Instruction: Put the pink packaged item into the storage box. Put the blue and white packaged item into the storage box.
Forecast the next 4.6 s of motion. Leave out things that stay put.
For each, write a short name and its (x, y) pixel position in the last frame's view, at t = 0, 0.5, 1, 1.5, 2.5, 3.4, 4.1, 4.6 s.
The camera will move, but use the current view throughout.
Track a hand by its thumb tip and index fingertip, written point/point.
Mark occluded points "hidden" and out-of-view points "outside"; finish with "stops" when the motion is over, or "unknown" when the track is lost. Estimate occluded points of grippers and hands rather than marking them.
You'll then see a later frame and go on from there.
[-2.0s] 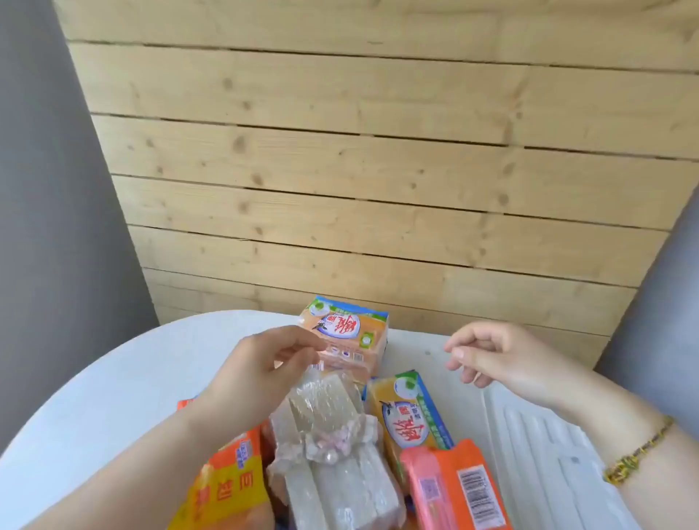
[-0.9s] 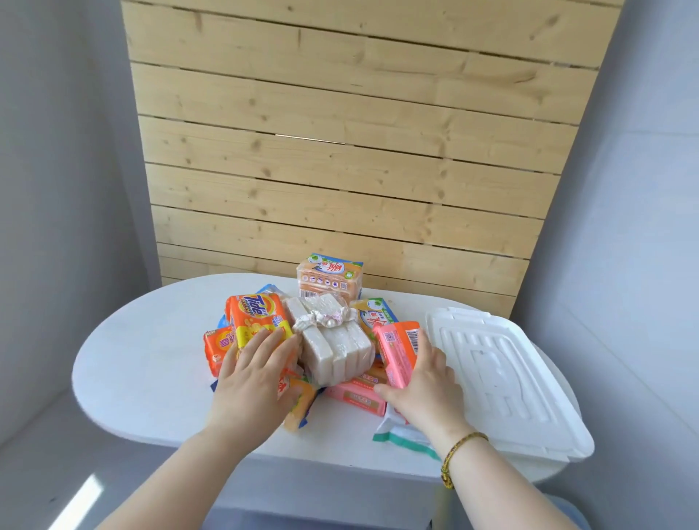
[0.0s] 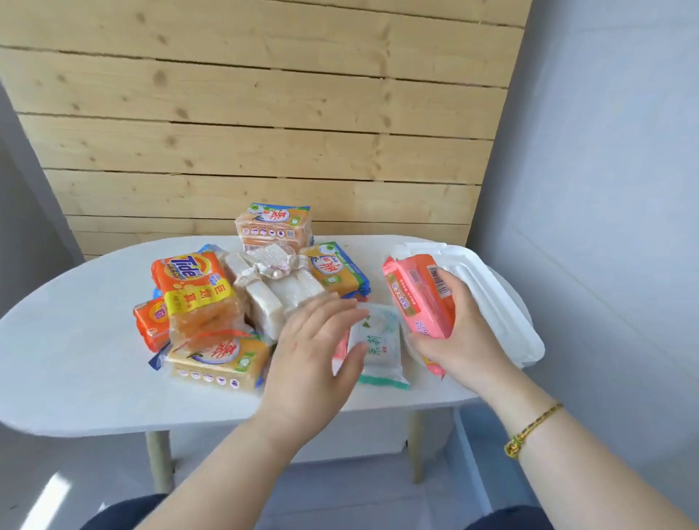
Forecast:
pink and orange soap pack: (422, 306) (549, 432) (502, 473) (488, 483) stops
left hand: (365, 338)/(364, 316) (486, 449)/(490, 430) (466, 440)/(443, 415) (490, 463)/(482, 441) (487, 449)/(466, 423) (350, 363)/(329, 317) (240, 301)/(244, 291) (212, 274)/(154, 254)
right hand: (404, 333)/(425, 266) (542, 456)/(559, 393) (492, 481)/(510, 451) (479, 486)/(485, 470) (502, 478)/(496, 467) (417, 336)/(411, 332) (320, 262)/(345, 274) (298, 265)/(325, 265)

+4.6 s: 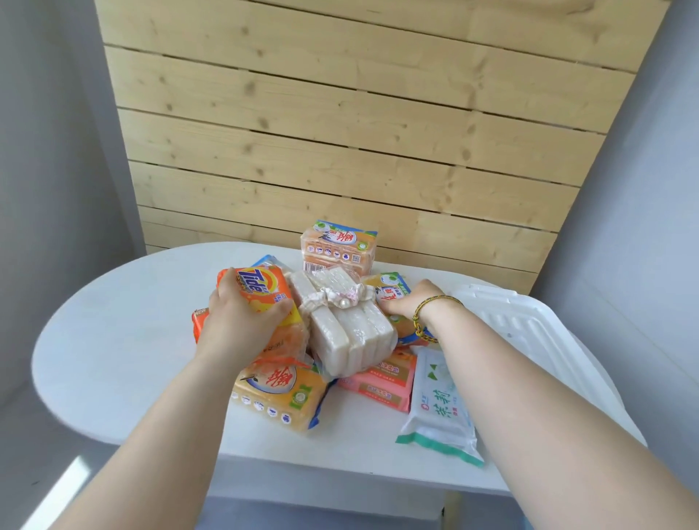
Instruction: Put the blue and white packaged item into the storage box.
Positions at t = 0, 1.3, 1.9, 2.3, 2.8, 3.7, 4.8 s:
yellow and blue soap pack: (395, 304) (533, 343) (624, 439) (641, 450) outside outside hidden
white and green soap pack: (441, 403) (441, 403) (434, 405) (441, 406) (542, 453) outside outside
left hand: (286, 294)/(233, 264) (469, 379)/(458, 337) (471, 414)/(455, 331) (461, 401)/(451, 317) (567, 466)/(550, 343) outside outside/(557, 481)
right hand: (370, 298)/(396, 301) (504, 330)/(512, 327) (575, 413)/(588, 403) (589, 425)/(605, 409) (661, 476)/(686, 450) outside outside

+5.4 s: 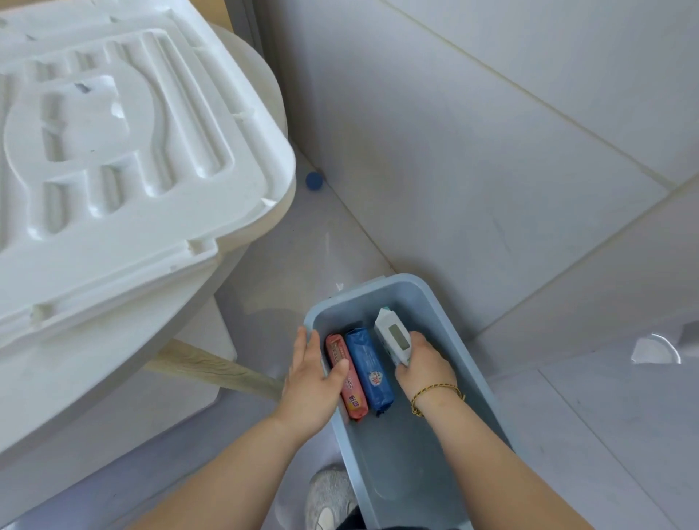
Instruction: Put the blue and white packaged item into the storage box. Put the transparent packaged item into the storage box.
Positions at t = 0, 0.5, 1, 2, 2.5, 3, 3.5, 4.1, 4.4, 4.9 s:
white and green soap pack: (394, 339) (381, 352) (390, 359) stops
transparent soap multipack: outside outside outside outside outside outside hidden hidden (481, 347) (424, 438)
left hand: (342, 353)/(310, 318) (339, 373)/(312, 325) (324, 369)/(311, 320) unknown
right hand: (400, 360)/(403, 339) (385, 366)/(383, 339) (408, 366)/(401, 350) unknown

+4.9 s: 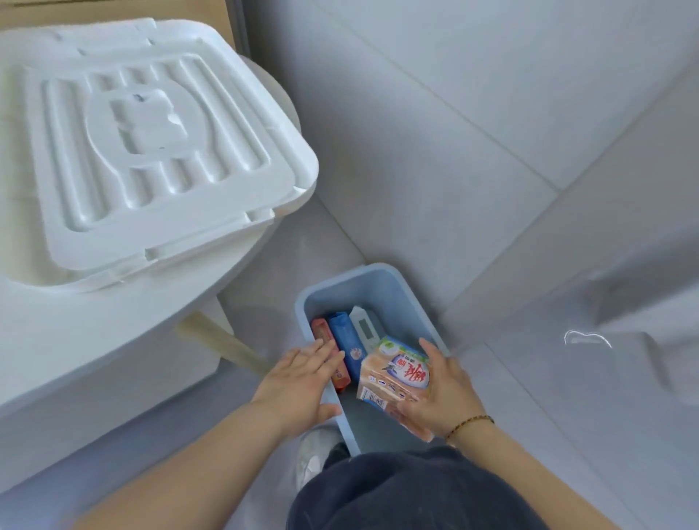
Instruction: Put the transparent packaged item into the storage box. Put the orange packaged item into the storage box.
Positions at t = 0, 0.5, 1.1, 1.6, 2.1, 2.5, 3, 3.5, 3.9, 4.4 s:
transparent soap multipack: (398, 385) (372, 398) (364, 412) (365, 412) (367, 404) stops
orange soap pack: outside outside outside outside outside outside outside outside outside (8, 67)
left hand: (342, 398)/(344, 340) (343, 396)/(341, 344) (344, 398)/(342, 347) (344, 397)/(343, 346) (310, 372)/(330, 342) outside/(18, 417) unknown
right hand: (385, 399)/(416, 335) (361, 417)/(398, 365) (363, 439)/(380, 393) (361, 439)/(377, 388) (416, 362)/(405, 355) (354, 243)/(316, 246) outside outside outside outside

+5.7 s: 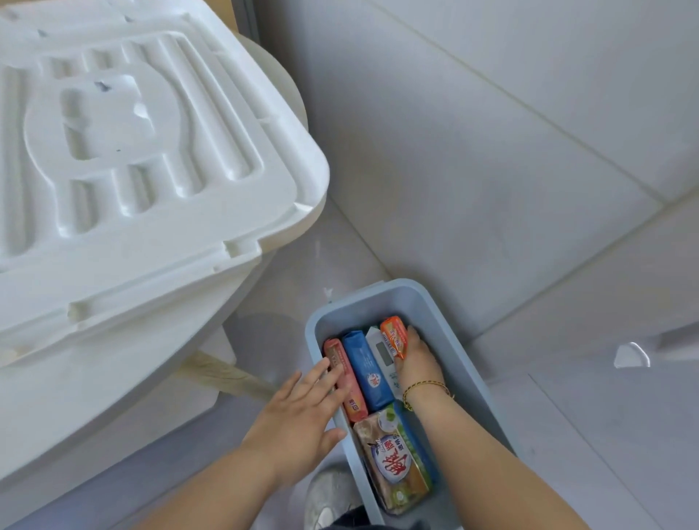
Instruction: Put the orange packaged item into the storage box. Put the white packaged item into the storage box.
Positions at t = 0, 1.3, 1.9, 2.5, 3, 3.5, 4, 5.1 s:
left hand: (348, 417)/(355, 368) (332, 394)/(345, 353) unknown
right hand: (397, 357)/(406, 324) (412, 351)/(398, 348) unknown

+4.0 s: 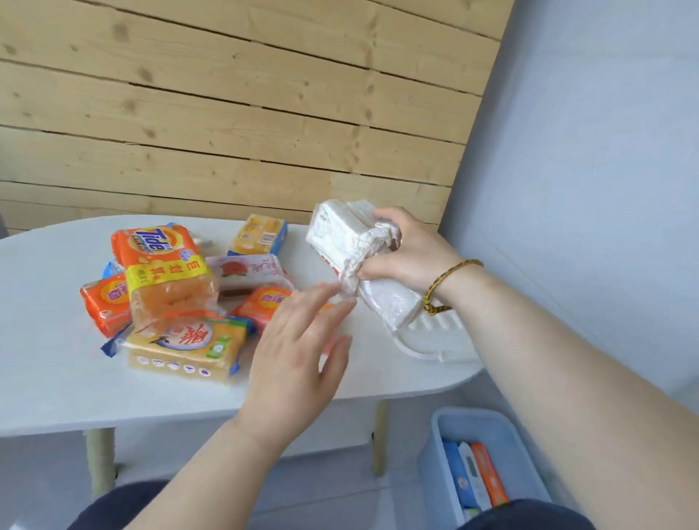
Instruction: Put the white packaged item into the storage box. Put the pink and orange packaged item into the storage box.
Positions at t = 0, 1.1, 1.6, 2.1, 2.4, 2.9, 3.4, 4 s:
white soap bundle tied with a scrunchie: (366, 262) (508, 480) (531, 528) (507, 490) (473, 456) (471, 465) (478, 471) (478, 471)
left hand: (346, 326)/(350, 300) (435, 478)/(471, 463) (440, 483)/(470, 464) (437, 484)/(467, 455) (432, 479)/(447, 436) (433, 480)/(449, 438) (432, 462)/(455, 441) (424, 406)/(438, 402)
right hand: (353, 274)/(363, 213) (499, 486)/(509, 450) outside/(530, 493) (484, 501)/(514, 468) (450, 465)/(476, 440) (472, 473)/(473, 448) (498, 462)/(487, 442) (519, 344)/(525, 358)

